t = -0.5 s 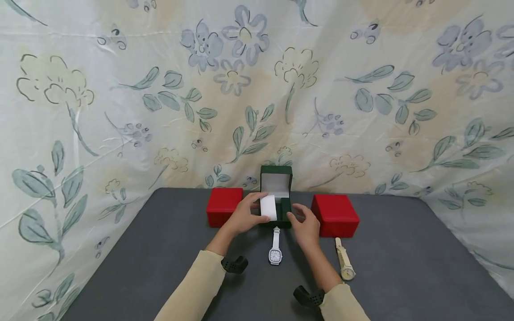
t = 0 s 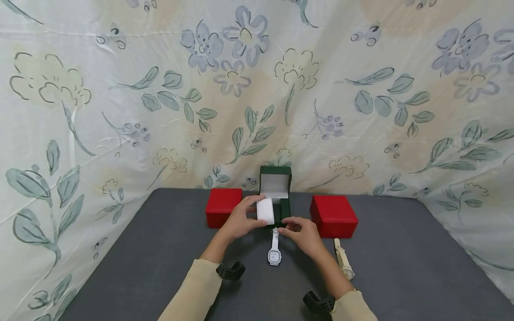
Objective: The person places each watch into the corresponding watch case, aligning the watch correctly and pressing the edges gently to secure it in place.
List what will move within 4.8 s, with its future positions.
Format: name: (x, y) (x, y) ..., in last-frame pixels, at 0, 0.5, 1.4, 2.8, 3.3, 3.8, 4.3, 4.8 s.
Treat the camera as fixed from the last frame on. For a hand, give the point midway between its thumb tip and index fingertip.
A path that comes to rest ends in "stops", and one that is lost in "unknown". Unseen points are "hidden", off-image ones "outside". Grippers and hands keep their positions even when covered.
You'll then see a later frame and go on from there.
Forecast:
white watch cushion: (265, 211) (265, 216) (263, 216) (275, 234) (267, 214) (265, 207) (272, 216) (277, 222)
white wristwatch: (275, 253) (274, 253) (276, 243) (284, 233) (275, 209) (272, 204) (277, 216) (279, 221)
left hand: (267, 210) (267, 214) (266, 214) (280, 232) (270, 210) (266, 204) (275, 215) (276, 220)
right hand: (283, 227) (277, 235) (279, 231) (283, 222) (283, 215) (279, 221) stops

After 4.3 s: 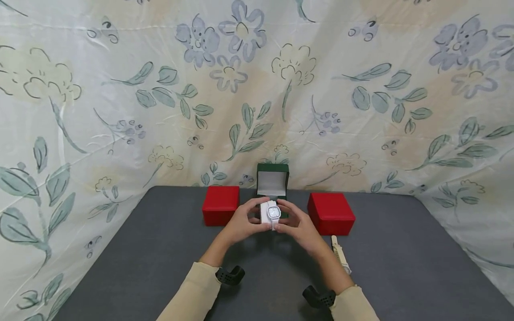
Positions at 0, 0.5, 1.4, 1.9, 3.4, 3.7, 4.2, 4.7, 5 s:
white wristwatch: (274, 214) (276, 219) (272, 206) stops
left hand: (271, 212) (272, 217) (270, 205) (272, 204) (259, 174) (262, 168) (262, 169) (262, 172) (264, 175)

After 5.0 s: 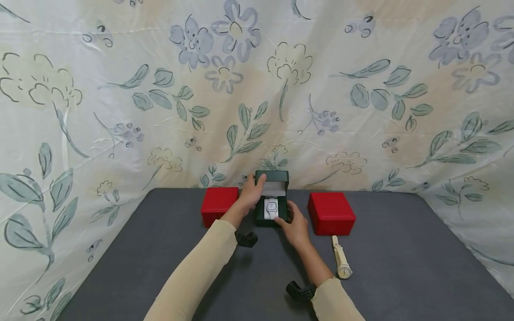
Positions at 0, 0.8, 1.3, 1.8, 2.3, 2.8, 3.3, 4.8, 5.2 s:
left hand: (262, 176) (262, 181) (263, 185) (263, 188) (263, 195) (262, 201) (262, 203) (317, 205) (326, 212)
right hand: (284, 210) (285, 209) (286, 204) (282, 205) (285, 203) (286, 206) (286, 208) (343, 195) (352, 204)

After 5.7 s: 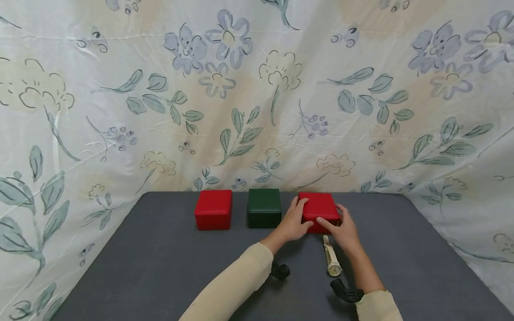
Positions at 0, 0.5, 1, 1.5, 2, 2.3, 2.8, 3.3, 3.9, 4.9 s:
white watch cushion: hidden hidden (316, 216) (316, 216) (316, 216) (316, 216) (316, 211) (318, 212) (320, 212) (303, 214)
left hand: (314, 210) (312, 206) (313, 202) (313, 195) (310, 185) (308, 199) (318, 211) (317, 212) (320, 211) (307, 211)

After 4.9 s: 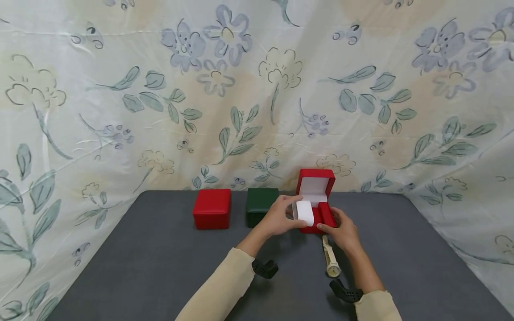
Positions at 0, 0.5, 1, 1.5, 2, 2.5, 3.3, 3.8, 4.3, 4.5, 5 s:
white watch cushion: (304, 213) (297, 217) (295, 217) (296, 219) (295, 219) (297, 221) (303, 238) (303, 237) (296, 219) (293, 215) (289, 213)
cream wristwatch: (332, 264) (332, 264) (332, 264) (332, 264) (332, 264) (327, 262) (317, 233) (312, 228) (301, 211) (299, 207) (295, 206)
left hand: (307, 211) (299, 214) (298, 215) (299, 215) (297, 215) (301, 219) (308, 236) (307, 232) (299, 215) (296, 210) (289, 203)
right hand: (328, 217) (327, 217) (342, 213) (331, 248) (333, 246) (330, 245) (320, 228) (312, 231) (312, 221) (309, 224) (304, 226)

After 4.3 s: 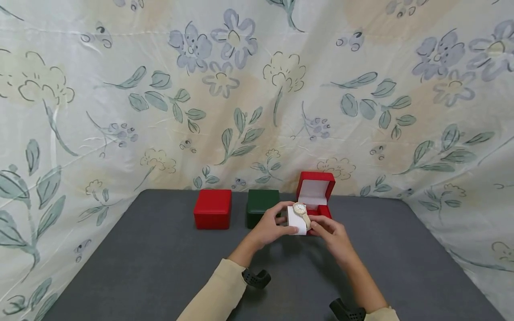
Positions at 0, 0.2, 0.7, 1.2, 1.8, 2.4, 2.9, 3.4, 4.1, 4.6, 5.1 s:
white watch cushion: (297, 220) (295, 216) (291, 214) (298, 210) (294, 211) (304, 225) (306, 224) (309, 225) (316, 214) stops
cream wristwatch: (301, 212) (299, 208) (295, 208) (303, 203) (299, 205) (311, 222) (309, 221) (310, 222) (318, 213) stops
left hand: (300, 216) (297, 211) (290, 205) (296, 208) (294, 209) (304, 220) (306, 222) (307, 223) (316, 213) stops
right hand: (312, 222) (309, 226) (304, 227) (310, 218) (309, 219) (311, 223) (310, 223) (309, 225) (326, 218) (328, 213) (329, 214)

